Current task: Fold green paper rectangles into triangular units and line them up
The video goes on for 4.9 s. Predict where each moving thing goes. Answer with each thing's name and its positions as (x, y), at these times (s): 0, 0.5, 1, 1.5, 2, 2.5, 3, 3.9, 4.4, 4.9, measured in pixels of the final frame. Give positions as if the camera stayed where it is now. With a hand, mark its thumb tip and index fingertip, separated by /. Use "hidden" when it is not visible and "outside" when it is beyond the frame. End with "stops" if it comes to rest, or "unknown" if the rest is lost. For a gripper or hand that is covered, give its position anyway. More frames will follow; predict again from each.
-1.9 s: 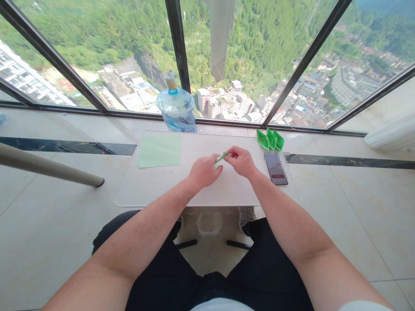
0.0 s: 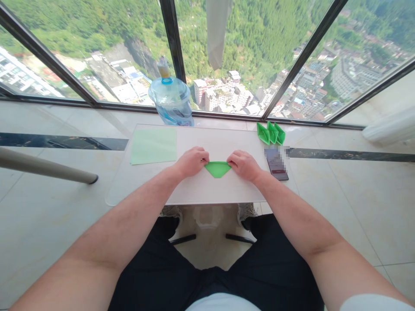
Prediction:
left hand: (206, 162)/(207, 165) (204, 161)/(211, 163) (204, 161)/(210, 162) (207, 161)/(214, 163) (207, 166)/(214, 165) (211, 168)/(216, 167) (222, 183)/(219, 166) (223, 183)/(217, 164) (222, 183)/(207, 163) (223, 184)/(218, 164)

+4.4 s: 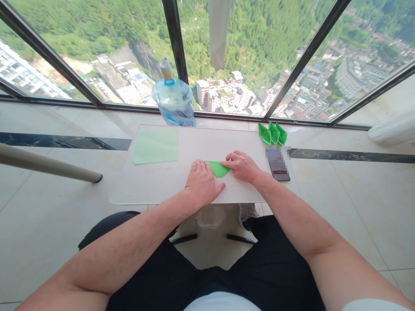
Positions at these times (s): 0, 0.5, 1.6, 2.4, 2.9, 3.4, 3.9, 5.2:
bright green folded paper: (219, 168) (223, 169) (223, 167) (223, 166) (227, 167) (224, 164) (223, 165) (217, 151)
left hand: (223, 183)/(209, 163) (224, 184)/(219, 164) (225, 183)/(227, 167) (225, 183)/(229, 164) (226, 183)/(228, 165) (226, 183)/(229, 162) (227, 183)/(227, 163) (215, 157)/(218, 152)
right hand: (233, 165)/(220, 165) (233, 166)/(223, 164) (230, 162)/(233, 166) (236, 167)/(230, 167) (244, 165)/(240, 167) (234, 167)/(228, 165) (241, 167)/(240, 171) (221, 154)/(221, 149)

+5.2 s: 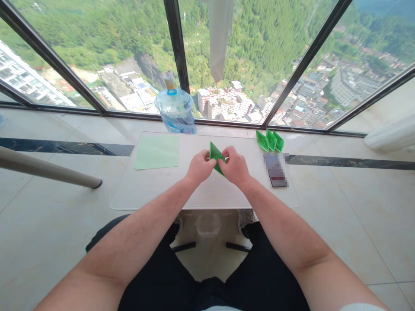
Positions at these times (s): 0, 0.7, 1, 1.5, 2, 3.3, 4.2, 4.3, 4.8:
bright green folded paper: (216, 157) (214, 161) (216, 159) (216, 156) (216, 155) (214, 152) (212, 151) (212, 150) (208, 146)
left hand: (214, 163)/(217, 158) (211, 158)/(214, 153) (211, 158)/(214, 149) (215, 156)/(214, 147) (216, 152)/(214, 154) (213, 153)/(214, 145) (213, 156)/(210, 145) (211, 155)/(207, 144) (209, 154)/(204, 144)
right hand: (220, 160)/(220, 155) (225, 160)/(214, 149) (225, 159)/(220, 144) (229, 159)/(219, 143) (229, 159)/(219, 142) (226, 158)/(217, 151) (214, 160)/(214, 146) (215, 157)/(221, 139) (207, 160)/(212, 166)

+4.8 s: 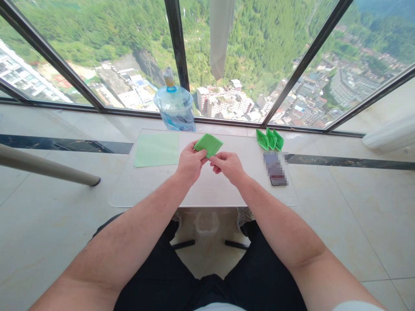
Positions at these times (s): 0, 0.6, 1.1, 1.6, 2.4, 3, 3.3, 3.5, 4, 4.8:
bright green folded paper: (209, 144) (212, 142) (221, 147) (221, 152) (214, 153) (210, 153) stops
left hand: (210, 152)/(205, 142) (215, 152)/(211, 154) (219, 156)/(214, 161) (218, 158)/(212, 164) (219, 154)/(211, 154) (215, 150)/(213, 147) (217, 150)/(214, 147) (219, 150)/(214, 149) (222, 154)/(216, 153) (218, 150)/(215, 147)
right hand: (208, 158)/(213, 163) (212, 155)/(214, 161) (218, 152)/(220, 152) (222, 147)/(225, 153) (214, 155)/(220, 158) (214, 155)/(220, 159) (215, 153)/(218, 153) (219, 152)/(220, 148) (218, 153)/(219, 152) (219, 153)/(219, 152)

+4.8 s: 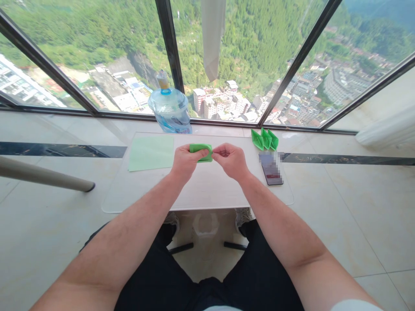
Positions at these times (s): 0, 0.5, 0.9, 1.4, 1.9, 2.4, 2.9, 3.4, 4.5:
bright green folded paper: (202, 152) (203, 153) (203, 152) (205, 154) (207, 157) (208, 161) (208, 161) (206, 160) (204, 155)
left hand: (211, 152)/(208, 149) (212, 152)/(209, 150) (213, 152)/(210, 150) (216, 154)/(211, 154) (216, 160)/(212, 162) (203, 162)/(205, 167) (203, 163)/(205, 165) (213, 164)/(211, 166) (217, 157)/(213, 154)
right hand: (212, 154)/(213, 154) (212, 154)/(213, 154) (211, 154)/(213, 154) (213, 154)/(214, 151) (209, 158)/(212, 157) (211, 162)/(206, 164) (209, 162)/(207, 161) (208, 161)/(209, 160) (210, 158)/(211, 155)

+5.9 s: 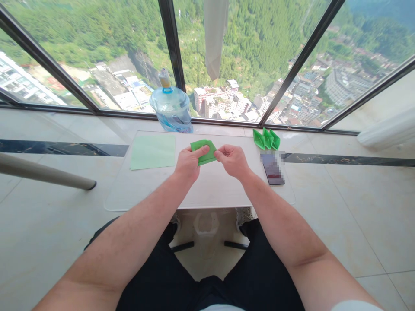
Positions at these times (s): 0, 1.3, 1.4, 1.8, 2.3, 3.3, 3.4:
bright green folded paper: (204, 151) (213, 158) (213, 159) (214, 168) (214, 169) (215, 166) (215, 165)
left hand: (211, 147)/(207, 144) (207, 157)/(203, 156) (207, 160)/(205, 157) (204, 172)/(208, 170) (206, 173)/(208, 173) (207, 167)/(209, 168) (207, 167)/(209, 167)
right hand: (214, 153)/(216, 158) (223, 164)/(223, 160) (223, 166)/(223, 162) (224, 172)/(222, 169) (222, 174)/(221, 173) (222, 168)/(220, 170) (222, 166)/(221, 169)

